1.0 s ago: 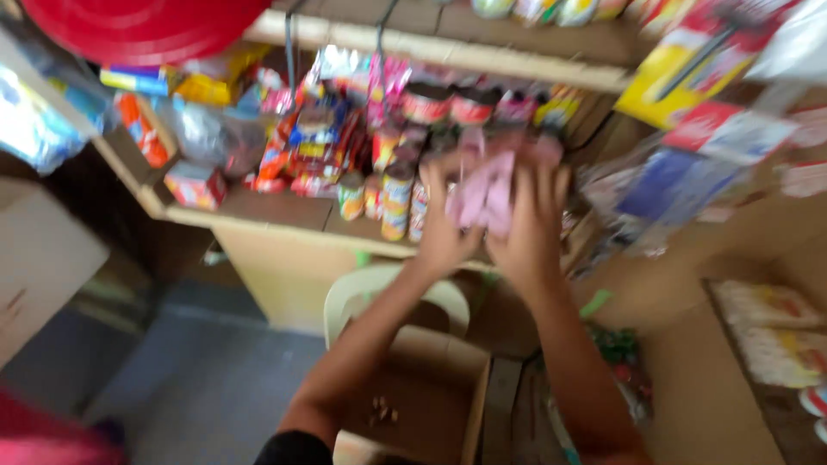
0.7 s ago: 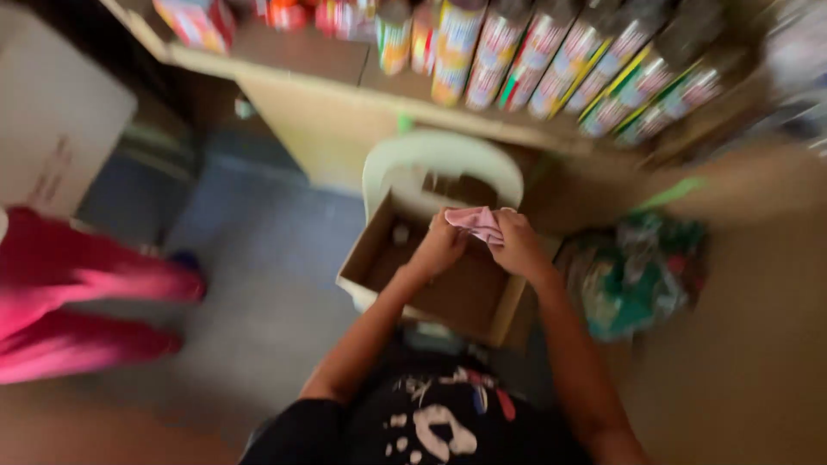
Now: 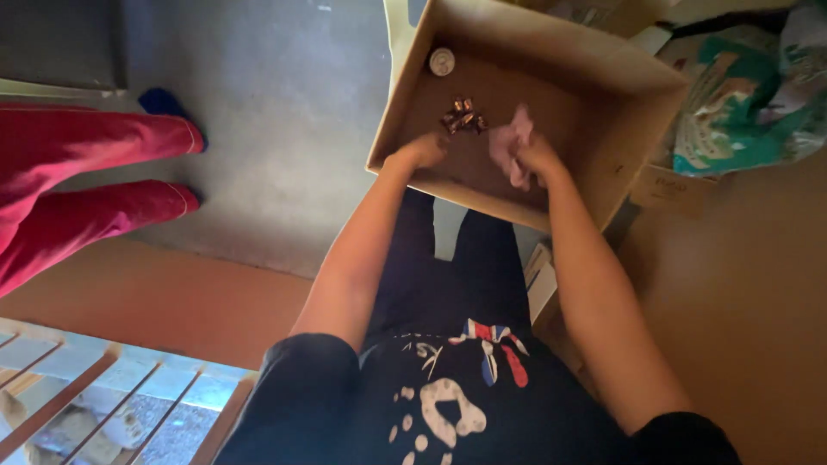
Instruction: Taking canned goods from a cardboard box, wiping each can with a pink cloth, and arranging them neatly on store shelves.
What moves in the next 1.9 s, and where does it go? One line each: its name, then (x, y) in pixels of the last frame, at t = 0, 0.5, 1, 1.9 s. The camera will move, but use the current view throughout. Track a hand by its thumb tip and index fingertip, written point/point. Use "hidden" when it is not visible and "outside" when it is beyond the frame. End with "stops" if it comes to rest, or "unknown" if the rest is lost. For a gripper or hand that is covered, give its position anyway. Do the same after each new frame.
pink cloth: (512, 147) (472, 80) (457, 68) (495, 72)
red-labeled sardine can: (442, 62) (442, 62) (442, 62) (466, 136)
left hand: (449, 153)/(456, 140) (463, 132)/(455, 96) (452, 128)/(446, 79) (471, 110)/(481, 87)
right hand: (511, 148)/(512, 144) (482, 77)/(476, 82) (453, 53)/(466, 59) (484, 131)/(495, 66)

